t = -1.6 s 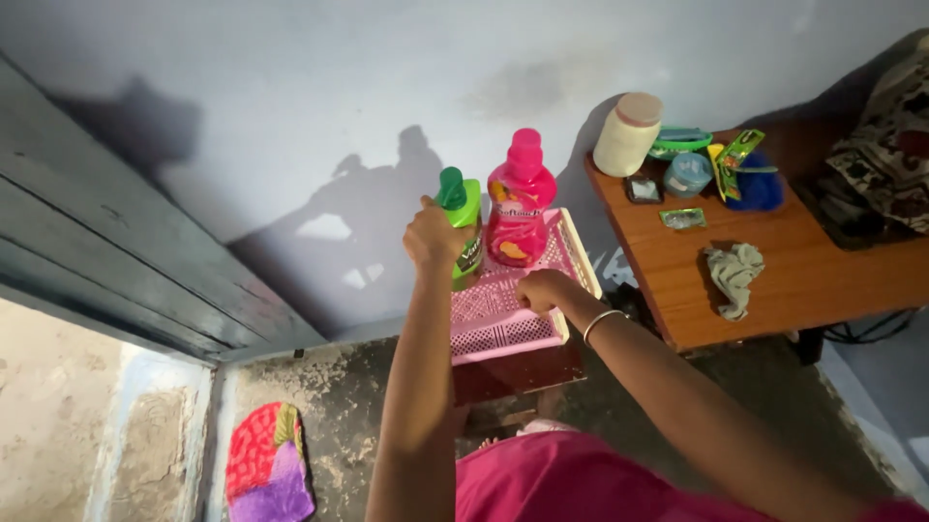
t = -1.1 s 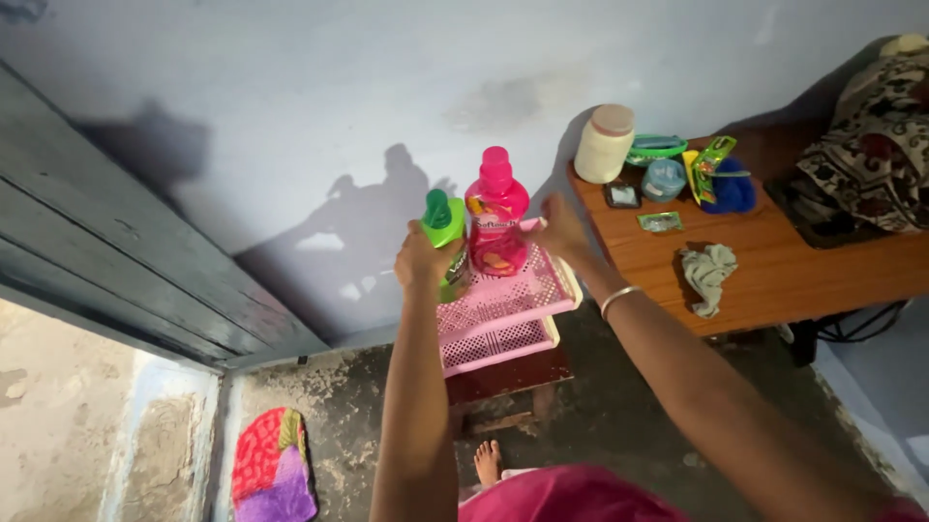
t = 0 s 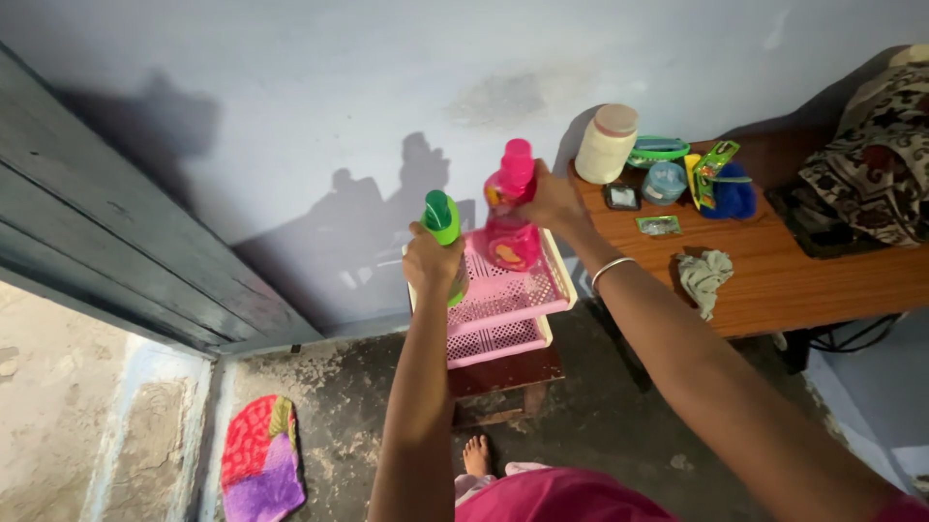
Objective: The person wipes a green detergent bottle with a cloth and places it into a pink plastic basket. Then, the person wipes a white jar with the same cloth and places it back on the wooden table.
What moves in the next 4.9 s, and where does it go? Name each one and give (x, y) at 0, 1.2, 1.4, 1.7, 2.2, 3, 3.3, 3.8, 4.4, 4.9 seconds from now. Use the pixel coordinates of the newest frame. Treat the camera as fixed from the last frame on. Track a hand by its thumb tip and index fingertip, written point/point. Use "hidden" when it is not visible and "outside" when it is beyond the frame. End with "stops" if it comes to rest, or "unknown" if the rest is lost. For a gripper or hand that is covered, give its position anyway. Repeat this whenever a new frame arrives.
green pump bottle: (447, 249) (502, 234) (497, 238) (482, 259) (537, 260) (540, 267) (542, 262) (537, 260) (537, 260) (550, 254)
pink detergent bottle: (512, 209) (538, 209) (538, 205) (521, 201) (529, 199) stops
left hand: (463, 238)/(419, 230) (522, 224)/(475, 217) (514, 233)/(470, 212) (481, 266)/(470, 206) (527, 269)/(531, 209) (532, 283)/(522, 252) (529, 290)/(519, 260) (475, 270)/(471, 264) (455, 262)/(452, 253) (556, 263)/(529, 211)
right hand: (498, 217)/(525, 171) (518, 215)/(559, 191) (521, 204)/(561, 178) (524, 212)/(527, 161) (547, 215)/(563, 155) (573, 223)/(550, 226) (572, 232)/(550, 230) (619, 231)/(600, 241) (601, 215)/(592, 214) (558, 261)/(552, 228)

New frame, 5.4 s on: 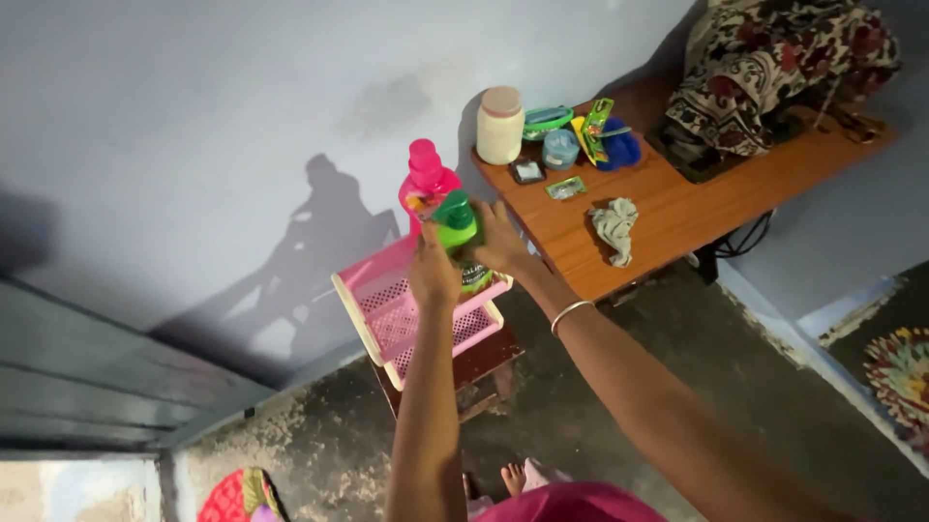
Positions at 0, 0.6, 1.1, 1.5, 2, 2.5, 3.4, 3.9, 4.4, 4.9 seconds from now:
green pump bottle: (462, 244) (459, 249) (408, 262) (380, 261) (380, 246) (379, 256) stops
left hand: (445, 257)/(433, 226) (446, 264)/(423, 240) (396, 268)/(378, 249) (366, 266)/(349, 251) (404, 273)/(346, 281) (469, 259)/(461, 264) (530, 210)/(528, 224) (542, 142)/(546, 158) (542, 92)/(539, 115) (505, 107)/(488, 127)
right hand: (458, 256)/(471, 195) (460, 260)/(468, 206) (410, 270)/(409, 213) (381, 267)/(376, 215) (409, 250)/(396, 188) (498, 254)/(498, 239) (527, 218)/(507, 228) (528, 177)/(530, 164) (533, 113)/(530, 129) (541, 67)/(540, 86)

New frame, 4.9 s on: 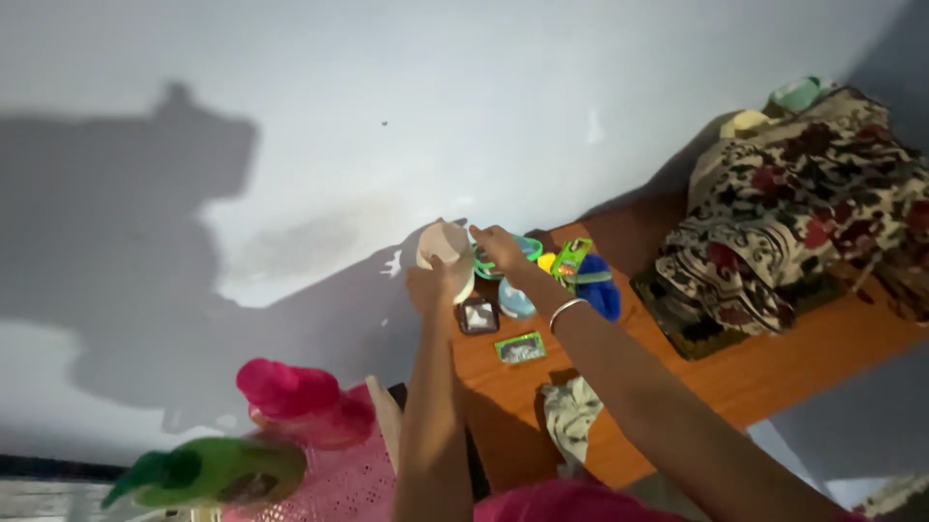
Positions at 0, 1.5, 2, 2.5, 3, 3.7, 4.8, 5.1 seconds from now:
white jar with beige lid: (446, 258) (446, 278) (473, 337) (498, 382) (502, 395) (492, 402) (498, 391) (504, 383)
grey wiping cloth: (570, 416) (570, 416) (570, 416) (570, 416) (567, 417) (478, 363) (493, 329) (549, 326)
left hand: (437, 255)/(421, 270) (433, 258)/(427, 261) (463, 327)/(449, 330) (494, 368)/(477, 359) (525, 420)/(482, 354) (490, 379)/(470, 344) (527, 405)/(482, 350) (493, 369)/(486, 344)
right hand: (471, 227)/(477, 239) (465, 248)/(450, 249) (503, 304)/(479, 309) (543, 352)/(525, 357) (544, 437)/(556, 395) (475, 361)/(488, 343) (495, 323)/(507, 328) (558, 306)/(539, 311)

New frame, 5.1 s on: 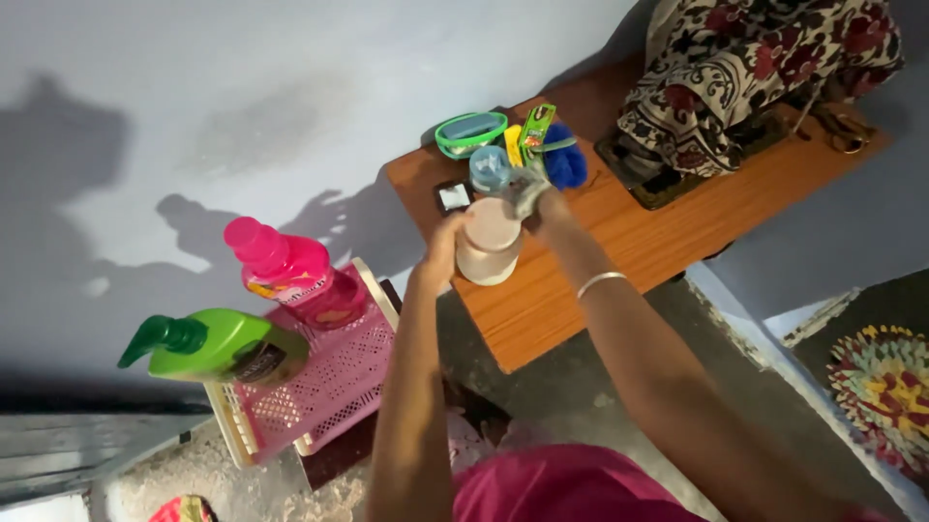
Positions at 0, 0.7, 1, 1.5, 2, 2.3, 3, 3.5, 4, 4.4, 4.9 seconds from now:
white jar with beige lid: (488, 241) (501, 227) (498, 227) (494, 225) (486, 231) (483, 227) (476, 241) (493, 231) (500, 254) (504, 260) (508, 262)
grey wiping cloth: (525, 188) (512, 185) (517, 202) (523, 210) (512, 248) (510, 240) (526, 234) (513, 255) (516, 204) (509, 205) (528, 249)
left hand: (476, 225)/(467, 208) (501, 193)/(480, 202) (496, 189)/(476, 201) (501, 190)/(478, 200) (507, 194)/(470, 198) (508, 192)/(469, 195) (524, 191)/(468, 174) (513, 211)/(483, 197) (516, 234)/(491, 217) (514, 244)/(489, 210) (526, 219)/(476, 221)
right hand: (533, 165)/(515, 172) (505, 189)/(493, 185) (512, 203)/(499, 202) (528, 206)/(512, 202) (523, 217)/(505, 226) (522, 203)/(507, 204) (538, 211)/(525, 218) (512, 218)/(497, 218) (517, 201)/(505, 196) (500, 211)/(485, 211) (520, 221)/(509, 231)

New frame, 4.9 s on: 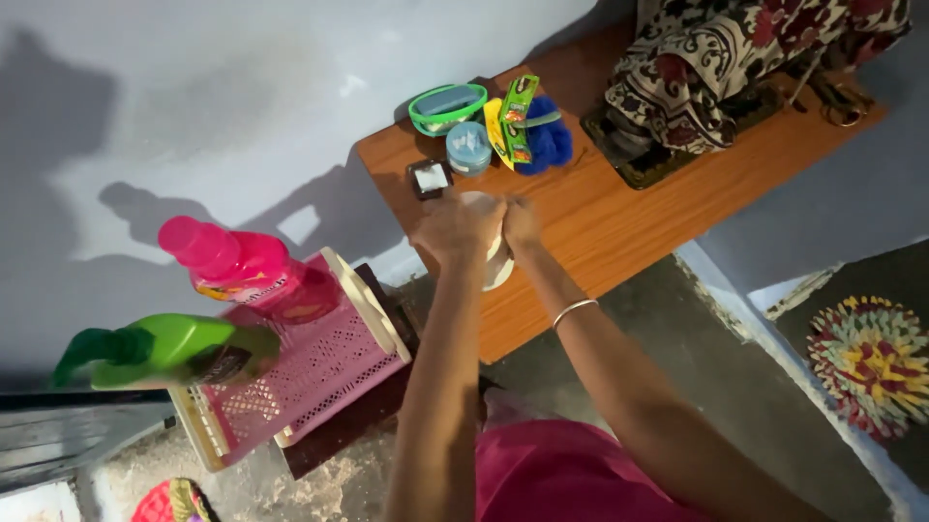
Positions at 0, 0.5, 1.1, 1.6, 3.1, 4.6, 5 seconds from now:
white jar with beige lid: (486, 244) (477, 232) (463, 255) (469, 248) (469, 246) (460, 242) (458, 237)
grey wiping cloth: (507, 232) (495, 194) (486, 245) (502, 246) (502, 241) (482, 231) (469, 206)
left hand: (506, 199)/(453, 199) (489, 198)/(468, 213) (464, 211)/(426, 210) (465, 206)/(430, 204) (473, 205)/(435, 202) (446, 188)/(401, 200) (447, 181)/(414, 207)
right hand: (503, 198)/(492, 208) (502, 202)/(489, 193) (485, 222)/(472, 213) (500, 221)/(487, 217) (510, 219)/(493, 220) (489, 212)/(479, 205) (478, 198)/(468, 191)

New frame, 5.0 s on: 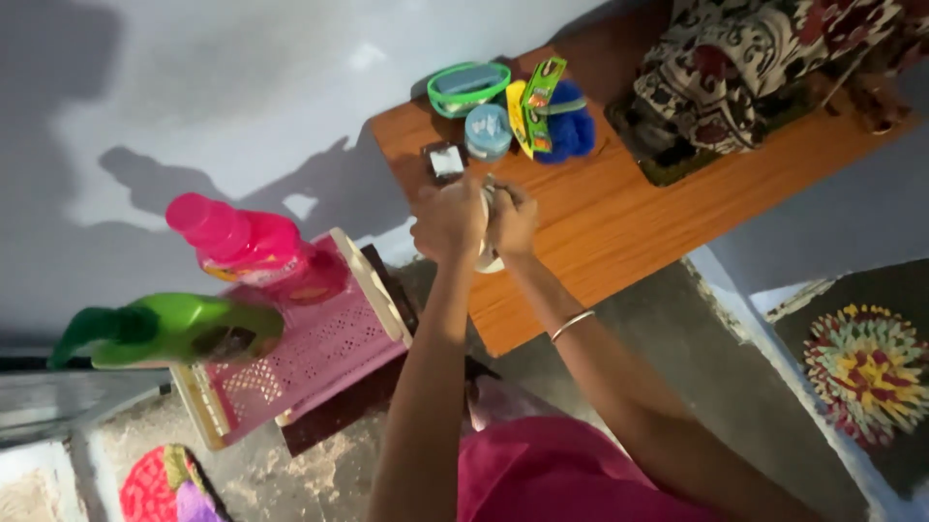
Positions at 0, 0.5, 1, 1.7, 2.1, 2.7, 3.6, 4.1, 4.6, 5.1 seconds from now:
white jar with beige lid: (479, 232) (484, 223) (485, 219) (485, 209) (488, 211) (492, 219) (508, 225) (495, 221) (488, 221) (491, 213)
grey wiping cloth: (491, 200) (506, 206) (512, 227) (507, 200) (512, 204) (511, 208) (538, 254) (521, 280) stops
left hand: (472, 174)/(435, 198) (510, 205)/(467, 177) (492, 186)/(444, 179) (484, 174)/(449, 159) (496, 181)/(455, 162) (490, 180)/(462, 173) (539, 212)/(519, 156) (496, 233)/(450, 203) (512, 234)/(468, 197) (524, 227)/(465, 198)
right hand: (500, 192)/(490, 184) (517, 190)/(504, 182) (532, 218)/(522, 206) (524, 196)/(522, 179) (517, 214)/(516, 196) (519, 191)/(511, 190) (535, 211)/(536, 189) (469, 205)/(502, 179) (472, 202)/(505, 180) (459, 200)/(512, 175)

